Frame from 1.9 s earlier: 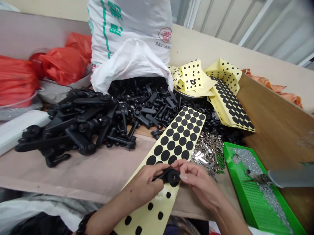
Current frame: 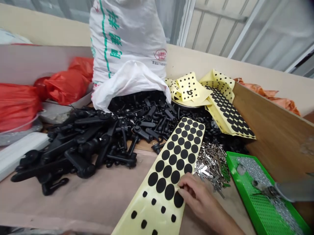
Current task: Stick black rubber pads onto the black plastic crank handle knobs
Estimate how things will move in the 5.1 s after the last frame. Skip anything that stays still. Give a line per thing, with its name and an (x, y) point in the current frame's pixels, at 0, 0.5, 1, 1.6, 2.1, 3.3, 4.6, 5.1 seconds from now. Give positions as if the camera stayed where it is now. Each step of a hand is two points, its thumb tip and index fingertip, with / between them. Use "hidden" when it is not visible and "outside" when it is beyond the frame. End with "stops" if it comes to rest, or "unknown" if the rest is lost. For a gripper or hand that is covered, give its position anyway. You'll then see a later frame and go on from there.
black plastic crank handle: hidden hidden hidden (161, 133) (144, 205) (157, 203) (156, 206) (154, 206)
round black rubber pad: (170, 192) (170, 192) (168, 191) (168, 192) (167, 197) (166, 196) (163, 202) (162, 202)
right hand: (178, 192)/(176, 194) (177, 187)/(172, 190) (179, 187)/(171, 191) (176, 186)/(173, 190) (176, 193)/(173, 201) (176, 200)/(180, 201) (167, 196)/(174, 200) (167, 194)/(171, 196)

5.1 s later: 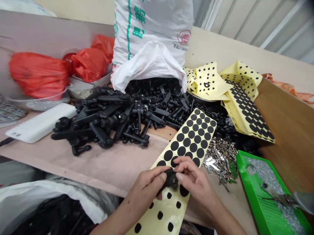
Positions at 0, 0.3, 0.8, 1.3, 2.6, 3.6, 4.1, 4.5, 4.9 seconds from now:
black plastic crank handle: (163, 182) (163, 182) (164, 177) (161, 180) (163, 182) (156, 181) hidden hidden hidden
round black rubber pad: (172, 180) (172, 178) (171, 180) (172, 182) (172, 178) (164, 176) hidden hidden hidden
left hand: (166, 174)/(173, 171) (166, 173)/(174, 172) (165, 173)/(168, 166) (162, 167)/(170, 166) (165, 171)/(172, 169) (164, 180)/(163, 170) unknown
right hand: (178, 174)/(180, 176) (177, 175)/(179, 176) (176, 177)/(179, 175) (180, 181)/(182, 189) (178, 175)/(181, 184) (171, 175)/(175, 184) (178, 179)/(177, 185) (191, 186)/(184, 187) (192, 184)/(185, 177)

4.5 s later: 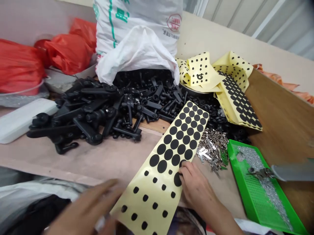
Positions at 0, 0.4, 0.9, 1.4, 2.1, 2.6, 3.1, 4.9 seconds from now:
yellow sheet of black pads: (169, 159) (168, 154) (167, 149) (170, 144) (170, 144) (170, 144) (170, 144) (168, 147)
black plastic crank handle: hidden hidden hidden (123, 128) (149, 159) (154, 167) (154, 169) hidden
round black rubber pad: (178, 179) (178, 179) (172, 170) (170, 176) (173, 159) (170, 155) (168, 157) hidden
right hand: (185, 176)/(177, 177) (185, 173)/(178, 168) (178, 174)/(176, 181) (178, 174)/(179, 179) (179, 160)/(181, 165) (175, 157)/(177, 162) (174, 158)/(176, 162) (171, 157)/(161, 157)

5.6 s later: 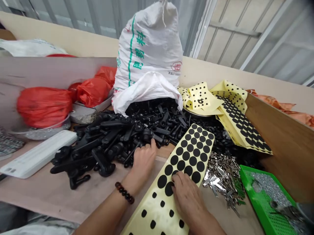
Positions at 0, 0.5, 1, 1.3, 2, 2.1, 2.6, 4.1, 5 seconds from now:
yellow sheet of black pads: (178, 176) (177, 177) (177, 182) (177, 182) (177, 182) (177, 182) (177, 182) (177, 185) (183, 183)
black plastic crank handle: (145, 144) (150, 194) (154, 196) (157, 203) (159, 201) (159, 201) (155, 204) hidden hidden
round black rubber pad: (169, 189) (170, 194) (175, 209) (170, 197) (168, 198) (168, 198) (165, 198) hidden hidden
left hand: (149, 151)/(153, 140) (155, 194)/(155, 182) (159, 198)/(161, 185) (161, 195)/(167, 189) (162, 195)/(167, 190) (163, 196)/(167, 191) (160, 203)/(163, 192) unknown
right hand: (178, 185)/(172, 185) (178, 197)/(172, 204) (183, 210)/(185, 215) (178, 199)/(181, 204) (174, 201)/(178, 205) (173, 201)/(178, 205) (169, 197)/(174, 202) (166, 188)/(164, 185) (176, 188)/(172, 193)

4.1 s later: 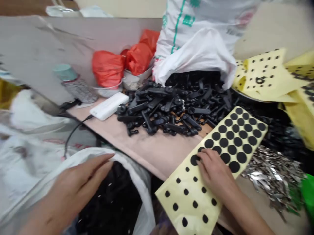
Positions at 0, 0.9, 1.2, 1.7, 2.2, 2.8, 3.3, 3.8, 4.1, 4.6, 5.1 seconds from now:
black plastic crank handle: (176, 129) (174, 125) (173, 126) (173, 128) (174, 128) (180, 150) (201, 164) stops
round black rubber pad: (195, 160) (195, 160) (199, 167) (200, 172) (202, 190) (210, 169) (219, 163) (213, 167) (212, 166) (209, 166) (209, 167)
right hand: (200, 161)/(196, 157) (209, 164)/(204, 166) (210, 165)/(206, 167) (210, 173)/(205, 178) (210, 193)/(211, 198) (223, 174)/(223, 179) (234, 169)/(235, 176) (229, 173)/(230, 178) (226, 172)/(228, 177) (222, 170)/(224, 175) (220, 171)/(222, 174)

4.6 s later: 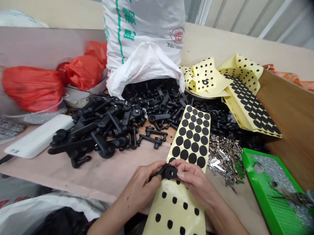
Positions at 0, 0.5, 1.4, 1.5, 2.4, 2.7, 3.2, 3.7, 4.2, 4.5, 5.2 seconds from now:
black plastic crank handle: (161, 172) (161, 174) (159, 175) (159, 175) (158, 175) (158, 176) (157, 177) (157, 178) (156, 179) (156, 179) (159, 178)
round black rubber pad: (171, 172) (170, 174) (167, 176) (168, 176) (168, 180) (167, 177) (167, 178) (166, 178) (165, 180) (164, 180) (167, 179)
left hand: (160, 176)/(170, 174) (158, 177)/(170, 173) (156, 177)/(168, 168) (156, 178)/(169, 168) (156, 179)/(168, 174) (157, 180)/(169, 176) (157, 180)/(169, 176) (159, 180)/(170, 174) (157, 182)/(167, 175) (155, 182)/(171, 173) (157, 177)/(169, 177)
right hand: (178, 175)/(181, 178) (177, 176)/(180, 178) (174, 176)/(177, 179) (174, 176)/(177, 179) (174, 180)/(177, 183) (175, 179)/(177, 182) (174, 178)/(176, 180) (174, 180)/(176, 182) (171, 182)/(175, 185) (171, 184)/(174, 189) (175, 181)/(178, 186)

